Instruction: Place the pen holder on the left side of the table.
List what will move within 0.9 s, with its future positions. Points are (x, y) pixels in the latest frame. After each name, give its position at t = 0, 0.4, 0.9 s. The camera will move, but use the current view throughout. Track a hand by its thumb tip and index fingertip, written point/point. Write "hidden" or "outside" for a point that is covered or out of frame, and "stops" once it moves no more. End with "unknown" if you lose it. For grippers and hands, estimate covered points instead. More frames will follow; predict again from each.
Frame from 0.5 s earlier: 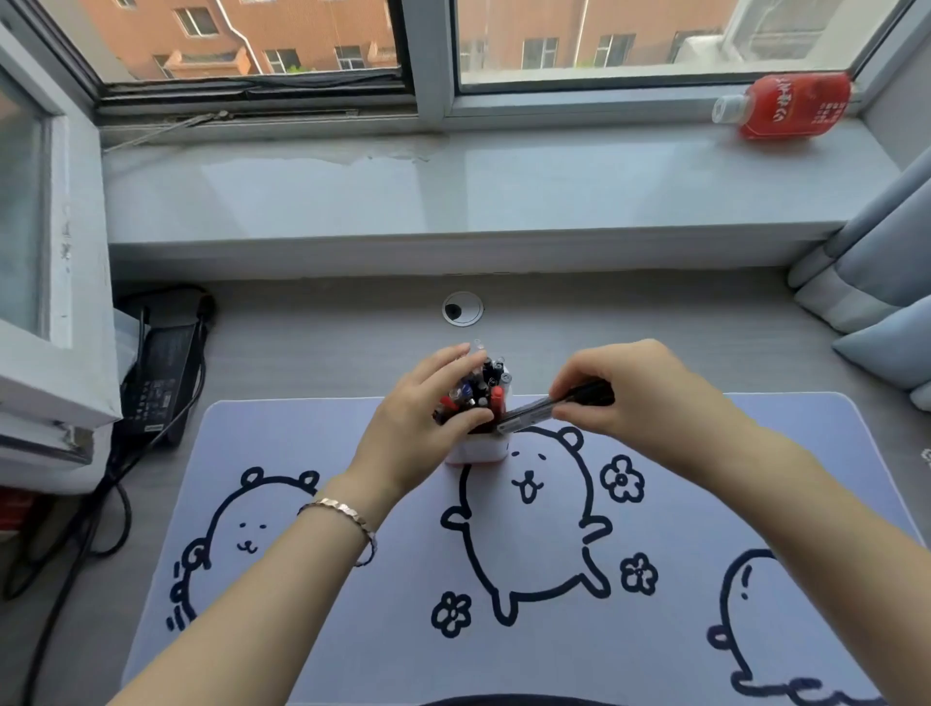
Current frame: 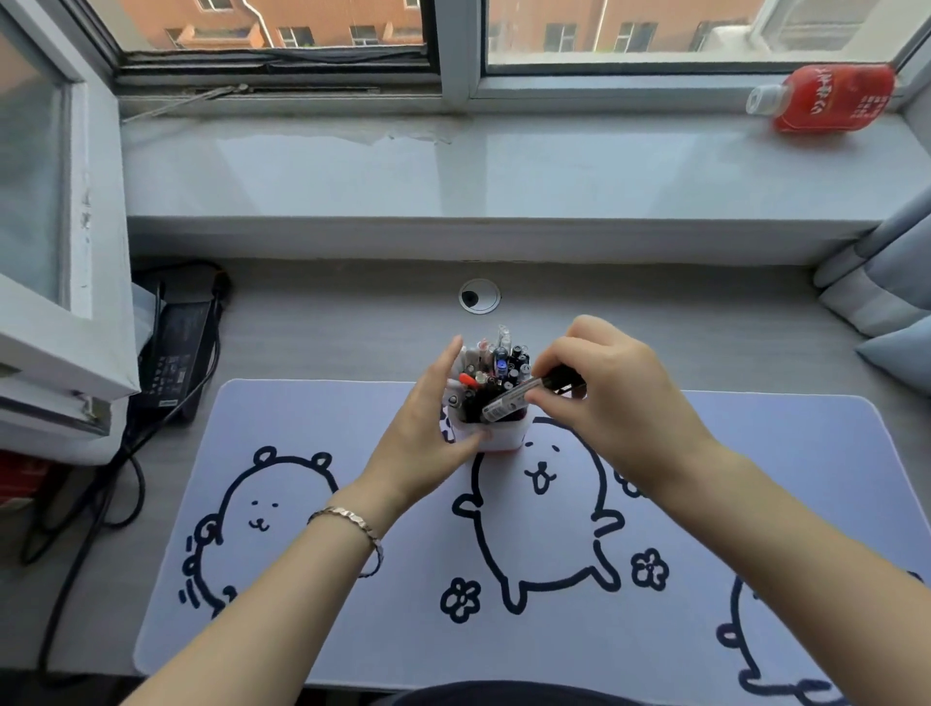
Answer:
black pen with clear barrel: (529, 392) (487, 401) hidden
left hand: (491, 436)/(464, 337) (504, 431)/(478, 350) (510, 427)/(477, 349)
right hand: (533, 389)/(535, 379) (500, 422)/(496, 410) (496, 395)/(484, 364)

